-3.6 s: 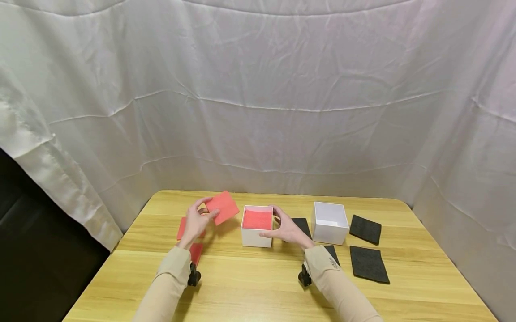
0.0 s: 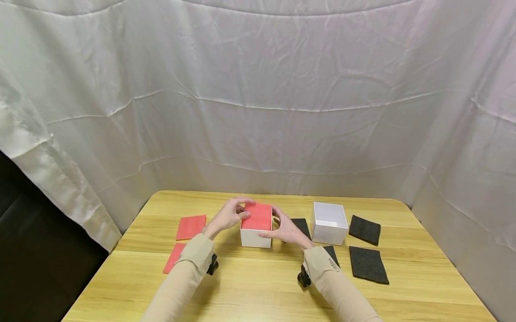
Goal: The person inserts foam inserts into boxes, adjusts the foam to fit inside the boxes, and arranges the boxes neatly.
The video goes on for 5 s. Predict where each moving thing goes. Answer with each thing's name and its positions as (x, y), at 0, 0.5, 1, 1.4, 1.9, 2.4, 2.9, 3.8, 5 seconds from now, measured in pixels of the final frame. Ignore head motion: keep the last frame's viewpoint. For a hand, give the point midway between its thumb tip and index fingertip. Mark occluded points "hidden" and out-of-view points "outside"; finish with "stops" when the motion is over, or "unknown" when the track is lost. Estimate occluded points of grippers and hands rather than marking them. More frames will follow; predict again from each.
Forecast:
left hand: (255, 210) (257, 213) (255, 215) (255, 218) (256, 218) (257, 219) (258, 220) (263, 221) (258, 219)

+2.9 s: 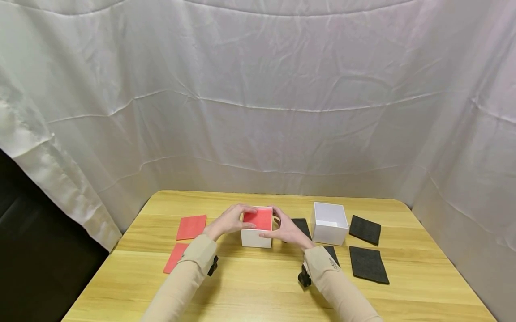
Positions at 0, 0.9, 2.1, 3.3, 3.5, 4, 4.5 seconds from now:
left hand: (259, 220) (263, 221) (258, 219) (211, 217) (205, 220) (204, 225) (203, 228)

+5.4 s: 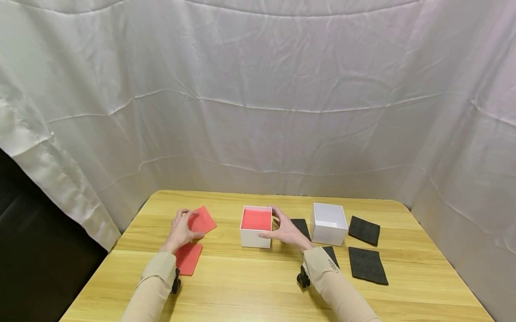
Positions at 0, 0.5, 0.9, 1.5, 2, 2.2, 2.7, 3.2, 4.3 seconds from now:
red foam square: (202, 222) (203, 220) (205, 216) (213, 206) (225, 203) (229, 203) (241, 206) (250, 208) (257, 212)
left hand: (202, 223) (202, 217) (204, 213) (210, 204) (219, 200) (224, 198) (234, 199) (244, 201) (252, 204)

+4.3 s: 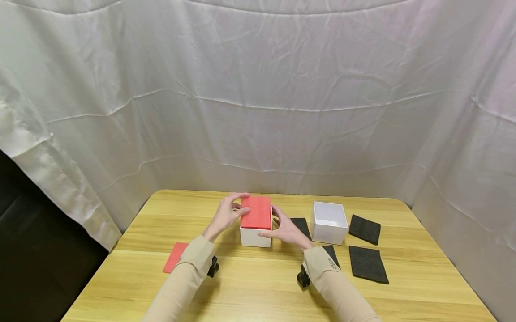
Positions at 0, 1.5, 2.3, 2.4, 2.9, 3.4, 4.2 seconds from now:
left hand: (252, 203) (253, 209) (260, 211) (260, 211) (259, 214) (259, 215) (260, 218)

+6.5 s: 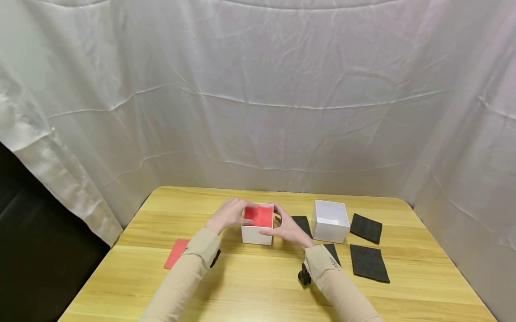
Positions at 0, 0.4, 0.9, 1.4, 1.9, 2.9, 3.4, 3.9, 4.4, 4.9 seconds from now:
red foam square: (176, 252) (176, 252) (176, 252) (176, 252) (176, 252) (186, 257) (191, 252) (202, 241) (205, 228) (213, 219)
left hand: (258, 216) (258, 215) (263, 217) (262, 214) (234, 214) (193, 248) (198, 236) (200, 227) (203, 215) (210, 206)

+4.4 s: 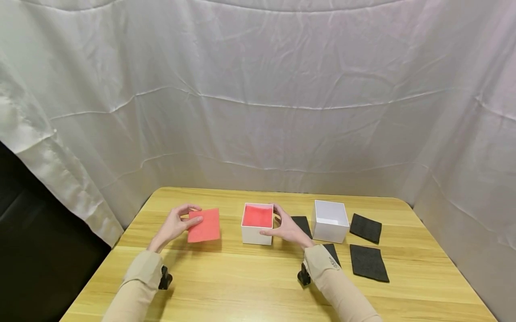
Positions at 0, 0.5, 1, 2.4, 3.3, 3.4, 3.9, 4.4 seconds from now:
red foam square: (204, 225) (211, 216) (227, 207) (256, 209) (260, 211) stops
left hand: (204, 216) (210, 206) (224, 202) (250, 200) (255, 202) (255, 202) (255, 203) (255, 208)

